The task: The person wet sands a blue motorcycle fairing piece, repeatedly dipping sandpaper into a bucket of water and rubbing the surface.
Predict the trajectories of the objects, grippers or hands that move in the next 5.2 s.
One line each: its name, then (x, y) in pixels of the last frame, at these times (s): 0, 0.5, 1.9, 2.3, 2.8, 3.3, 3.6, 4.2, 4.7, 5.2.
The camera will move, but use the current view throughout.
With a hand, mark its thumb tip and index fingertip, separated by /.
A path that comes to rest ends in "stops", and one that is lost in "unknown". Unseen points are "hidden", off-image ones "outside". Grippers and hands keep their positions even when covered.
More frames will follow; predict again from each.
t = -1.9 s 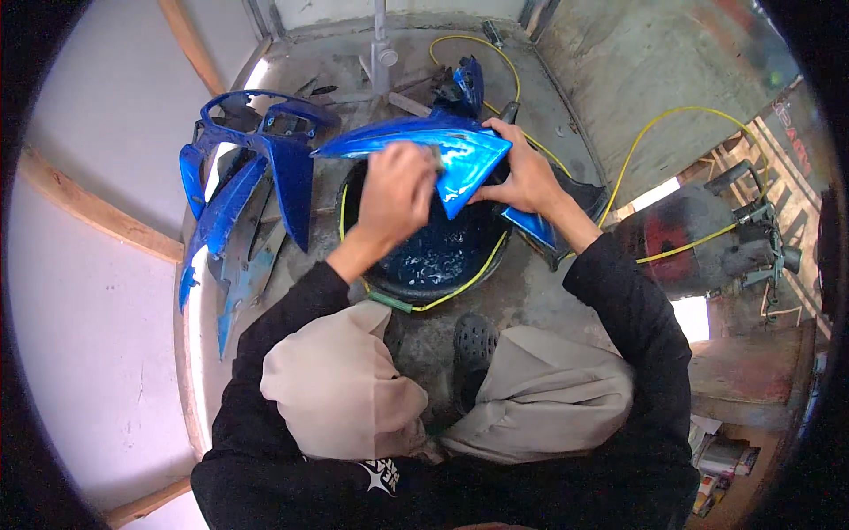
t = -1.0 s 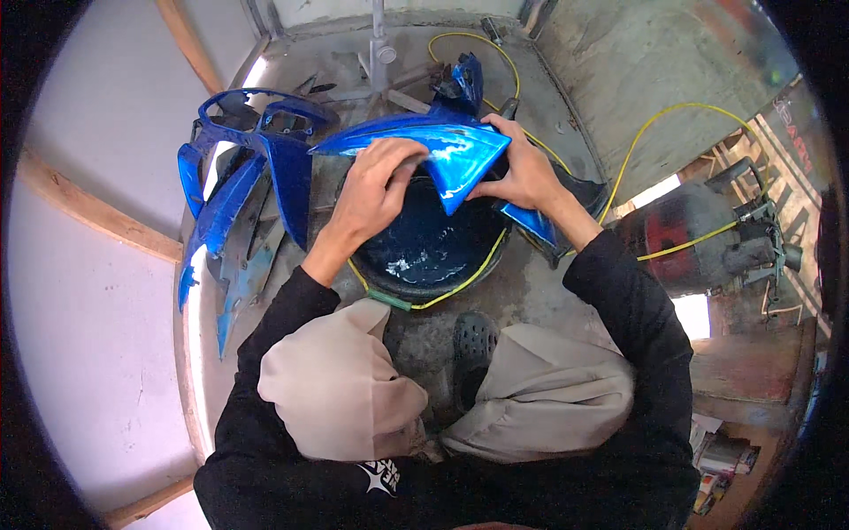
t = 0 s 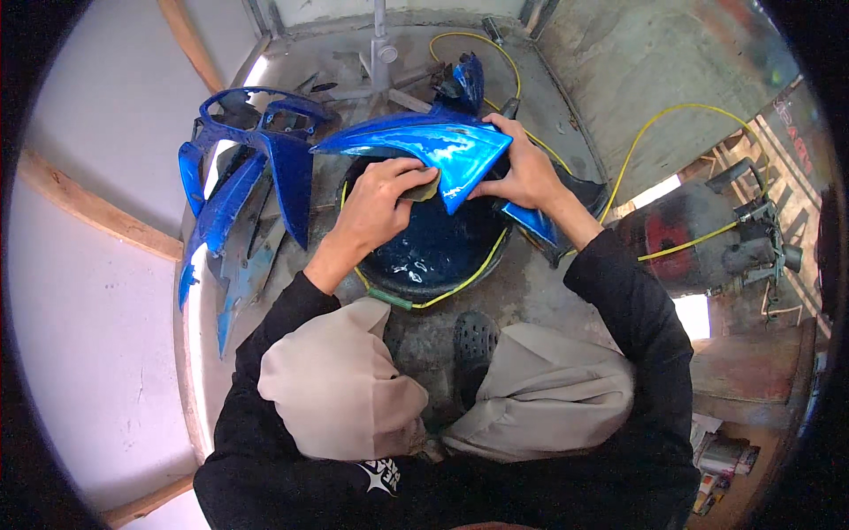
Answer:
folded piece of sandpaper: (421, 189) (430, 211) (424, 185) (441, 218) (420, 175) (435, 212) (438, 209) (436, 219) (420, 188) (423, 181)
left hand: (406, 196)/(434, 166) (420, 208)/(440, 181) (423, 195)/(433, 174) (432, 197)/(439, 183) (432, 178)/(428, 171) (431, 200)/(442, 184) (444, 193)/(446, 186) (433, 203)/(443, 191) (432, 185)/(429, 178) (432, 197)/(436, 179)

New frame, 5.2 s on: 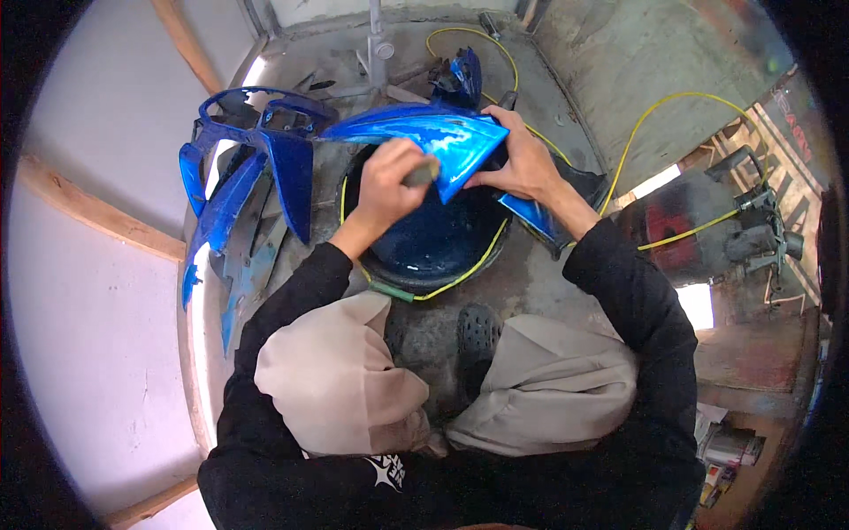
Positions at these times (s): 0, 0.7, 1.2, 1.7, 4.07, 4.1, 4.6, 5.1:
folded piece of sandpaper: (422, 174) (422, 190) (428, 203) (432, 203) (433, 204) (439, 217) (418, 168) (429, 200)
left hand: (431, 189)/(434, 171) (436, 185)/(434, 176) (435, 185)/(435, 177) (431, 193)/(439, 184) (440, 196)/(439, 184) (443, 207)/(446, 195) (433, 163)/(434, 150) (431, 195)/(448, 173)

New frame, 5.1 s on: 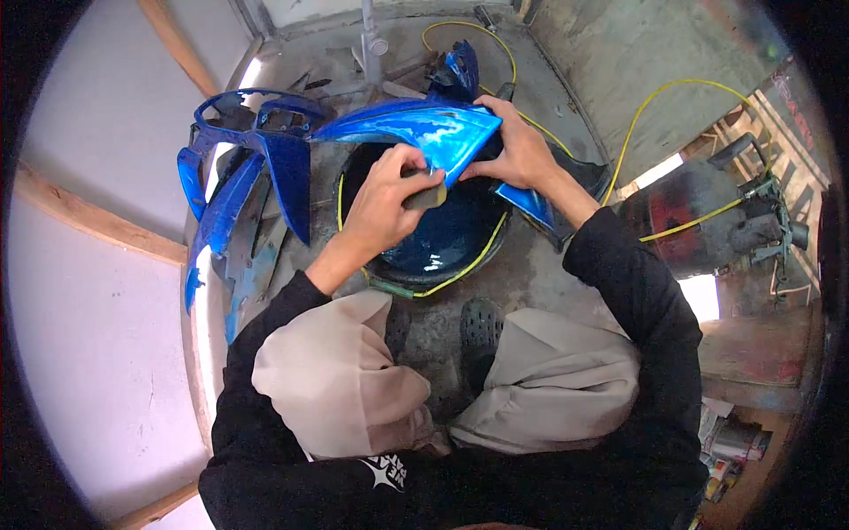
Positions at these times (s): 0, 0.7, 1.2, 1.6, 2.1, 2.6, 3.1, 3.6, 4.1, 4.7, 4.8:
folded piece of sandpaper: (426, 196) (437, 190) (447, 160) (452, 179) (440, 199) (429, 204) (437, 203) (436, 204) (442, 196) (435, 213) (441, 190)
left hand: (428, 191)/(445, 168) (435, 185)/(448, 166) (447, 164)/(457, 143) (447, 177)/(466, 156) (435, 194)/(452, 173) (429, 197)/(443, 179) (438, 192)/(448, 176) (435, 191)/(443, 175) (443, 183)/(448, 169) (438, 201)/(446, 184) (439, 181)/(447, 165)

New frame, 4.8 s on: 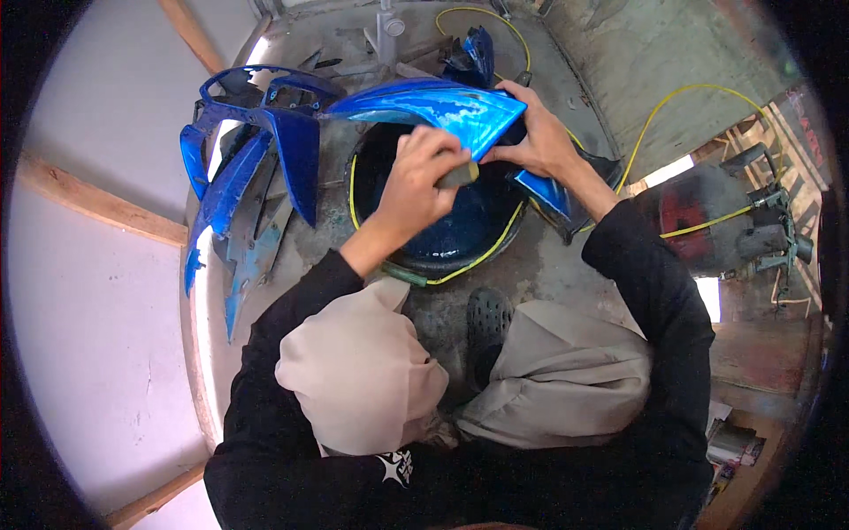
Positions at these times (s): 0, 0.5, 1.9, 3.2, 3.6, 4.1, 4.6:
folded piece of sandpaper: (459, 175) (455, 165) (458, 158) (479, 120) (464, 163) (439, 183) (488, 136)
left hand: (458, 166)/(467, 149) (462, 155)/(469, 140) (463, 154)/(470, 138) (485, 124)/(492, 108) (468, 157)/(478, 140) (450, 176)/(461, 159) (487, 137)/(498, 123)

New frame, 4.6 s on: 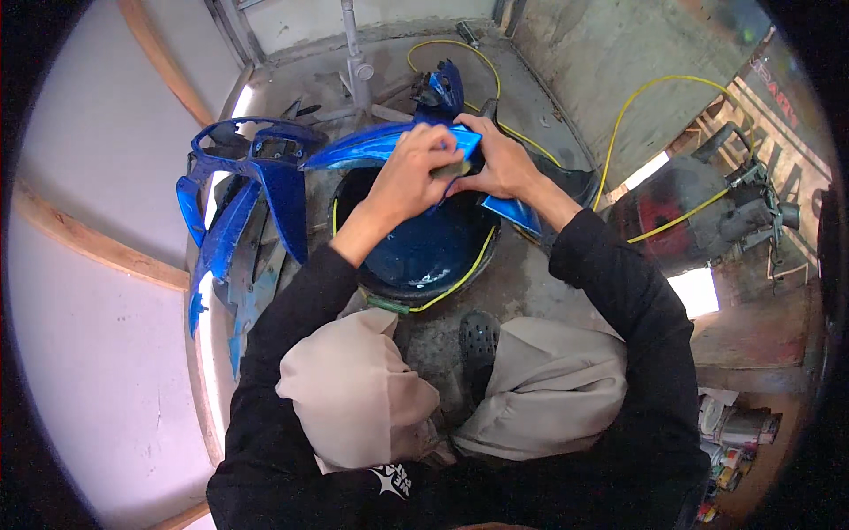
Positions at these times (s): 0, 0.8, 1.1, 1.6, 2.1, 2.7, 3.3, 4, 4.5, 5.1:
folded piece of sandpaper: (452, 168) (419, 206) (457, 156) (409, 215) (417, 197) (422, 219) (391, 164) (395, 184) (373, 209) hidden
left hand: (451, 170)/(460, 155) (428, 200)/(437, 184) (457, 155)/(465, 141) (422, 210)/(426, 195) (425, 189)/(426, 176) (424, 210)/(431, 193) (406, 166)/(402, 160) (412, 186)/(414, 175) (386, 204)/(381, 202) (381, 241)/(381, 235)

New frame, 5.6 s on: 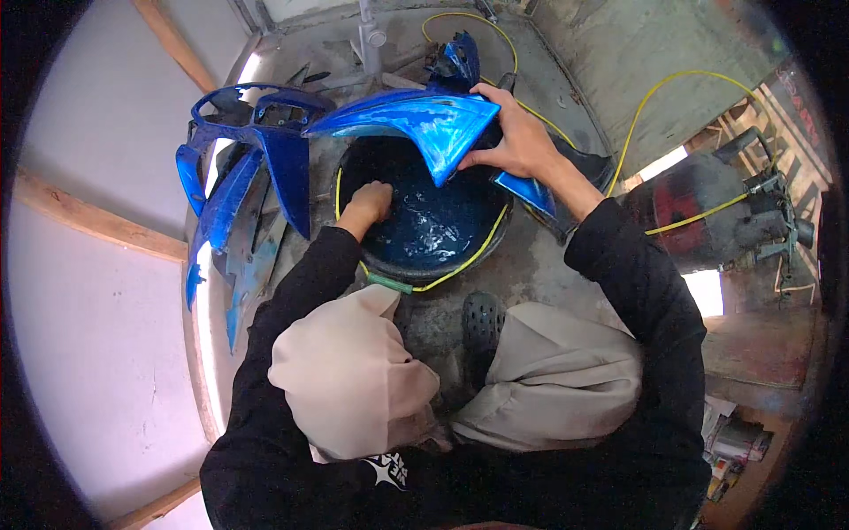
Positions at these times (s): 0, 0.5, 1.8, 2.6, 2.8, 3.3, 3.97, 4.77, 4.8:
folded piece of sandpaper: hidden (401, 216) (381, 183) (398, 228) (380, 208) (455, 104) (378, 210) (382, 187) (382, 180)
left hand: (386, 205)/(384, 199) (388, 214)/(398, 210) (379, 181)/(395, 185) (392, 221)/(400, 222) (378, 202)/(390, 204) (444, 97)/(466, 99) (373, 194)/(395, 199) (378, 188)/(389, 189) (377, 181)/(391, 183)

